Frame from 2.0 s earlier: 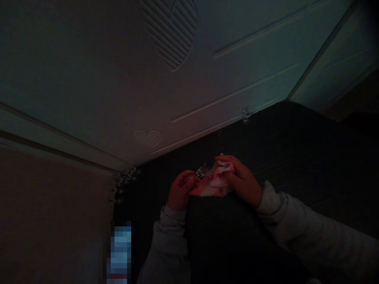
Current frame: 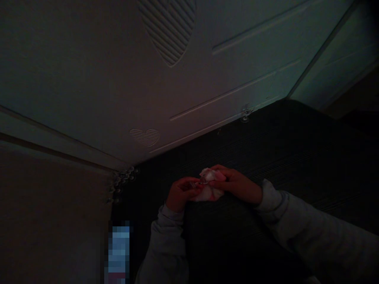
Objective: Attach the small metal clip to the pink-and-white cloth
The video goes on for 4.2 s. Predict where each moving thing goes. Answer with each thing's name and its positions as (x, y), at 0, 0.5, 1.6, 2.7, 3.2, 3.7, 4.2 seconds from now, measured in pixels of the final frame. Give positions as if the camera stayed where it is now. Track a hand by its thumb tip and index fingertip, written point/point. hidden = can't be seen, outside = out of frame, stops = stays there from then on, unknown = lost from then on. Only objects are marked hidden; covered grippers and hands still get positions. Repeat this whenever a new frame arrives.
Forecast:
pink-and-white striped cloth: (209, 185) (210, 185) (208, 183) (207, 189) (221, 188) (221, 154) (211, 171)
small shiny clip-like stemmed glass: (200, 183) (201, 183) (192, 169) (184, 165) (181, 166) (181, 166) (193, 176)
left hand: (199, 193)/(198, 181) (199, 192)/(198, 181) (188, 180)/(187, 173) (179, 177)/(179, 171) (174, 177)/(176, 171) (174, 178)/(175, 172) (189, 188)/(190, 178)
right hand: (211, 184)/(203, 179) (210, 184)/(204, 177) (219, 164)/(207, 166) (219, 189)/(217, 189) (219, 165)/(211, 168) (228, 154)/(223, 154) (219, 176)/(209, 174)

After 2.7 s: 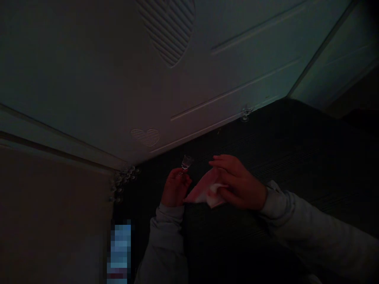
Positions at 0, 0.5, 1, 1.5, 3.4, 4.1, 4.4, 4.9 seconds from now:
pink-and-white striped cloth: (208, 189) (222, 187) (222, 154) (212, 170) (220, 209) stops
small shiny clip-like stemmed glass: (185, 165) (182, 165) (182, 166) (194, 175) hidden (197, 185) (198, 186) (200, 188)
left hand: (180, 176)/(180, 170) (175, 176)/(177, 170) (175, 178)/(176, 171) (190, 187)/(191, 178) (190, 182)/(193, 170) (202, 191)/(199, 186) (199, 190)/(200, 184) (207, 195)/(203, 178)
right hand: (220, 188)/(218, 188) (220, 165)/(212, 168) (229, 154)/(224, 154) (220, 175)/(210, 174) (212, 191)/(209, 200) (208, 188)/(206, 190) (210, 184)/(211, 190) (210, 188)/(214, 193)

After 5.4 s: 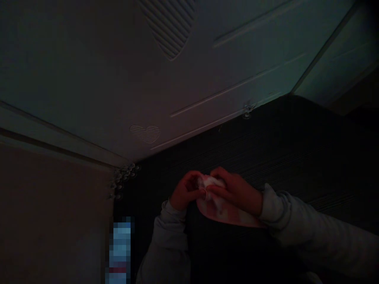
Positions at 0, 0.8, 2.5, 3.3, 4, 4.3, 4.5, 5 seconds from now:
pink-and-white striped cloth: (219, 205) (225, 208) (218, 198) (217, 192) (222, 192) (222, 193) (220, 197) (221, 199)
small shiny clip-like stemmed glass: (201, 189) hidden hidden hidden (203, 172) (203, 174) (205, 179) (205, 184)
left hand: (205, 194)/(202, 177) (202, 188)/(200, 174) (193, 180)/(193, 167) (197, 183)/(194, 172) (201, 185)/(197, 174) (201, 185)/(196, 175) (205, 189)/(200, 181) (208, 195)/(203, 184)
right hand: (209, 187)/(209, 181) (211, 178)/(206, 185) (212, 189)/(205, 188) (214, 182)/(204, 177) (215, 174)/(210, 168) (214, 175)/(213, 169) (213, 179)/(213, 170) (212, 183)/(209, 171)

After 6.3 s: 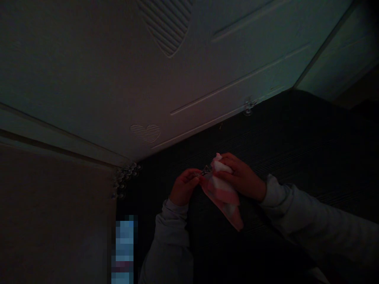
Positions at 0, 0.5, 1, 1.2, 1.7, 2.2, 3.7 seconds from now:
left hand: (199, 179)/(200, 172) (198, 176)/(198, 165) (201, 176)/(197, 166) (200, 175)/(199, 170) (198, 173)/(199, 172) (197, 174)/(196, 167) (188, 168)/(199, 179)

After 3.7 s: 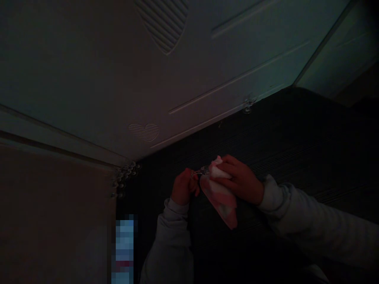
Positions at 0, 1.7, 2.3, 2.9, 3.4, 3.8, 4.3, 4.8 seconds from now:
pink-and-white striped cloth: (221, 192) (220, 190) (220, 187) (220, 189) (223, 177) (221, 188) (227, 196) (224, 196)
right hand: (215, 178)/(210, 173) (214, 174)/(214, 172) (216, 168)/(216, 168) (214, 172)/(215, 172) (224, 158)/(219, 155) (214, 176)/(205, 164) (210, 180)/(211, 176) (211, 179)/(208, 177)

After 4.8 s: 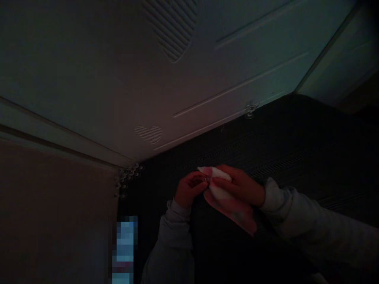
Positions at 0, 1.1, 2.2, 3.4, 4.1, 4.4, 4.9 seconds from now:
pink-and-white striped cloth: (227, 199) (226, 194) (227, 193) (226, 191) (229, 190) (228, 188) (231, 197)
small shiny clip-like stemmed glass: (205, 180) (203, 177) (202, 178) (203, 175) (203, 175) (201, 171) (207, 174)
left hand: (207, 184)/(205, 176) (202, 181)/(200, 172) (201, 184)/(203, 174) (192, 175)/(196, 174) (193, 178)/(195, 174) (189, 176)/(192, 173) (198, 180)/(198, 176)
right hand: (215, 181)/(212, 179) (216, 178)/(213, 166) (216, 182)/(216, 179) (220, 176)/(213, 171) (221, 174)/(217, 175) (226, 172)/(221, 172) (221, 173)/(219, 173)

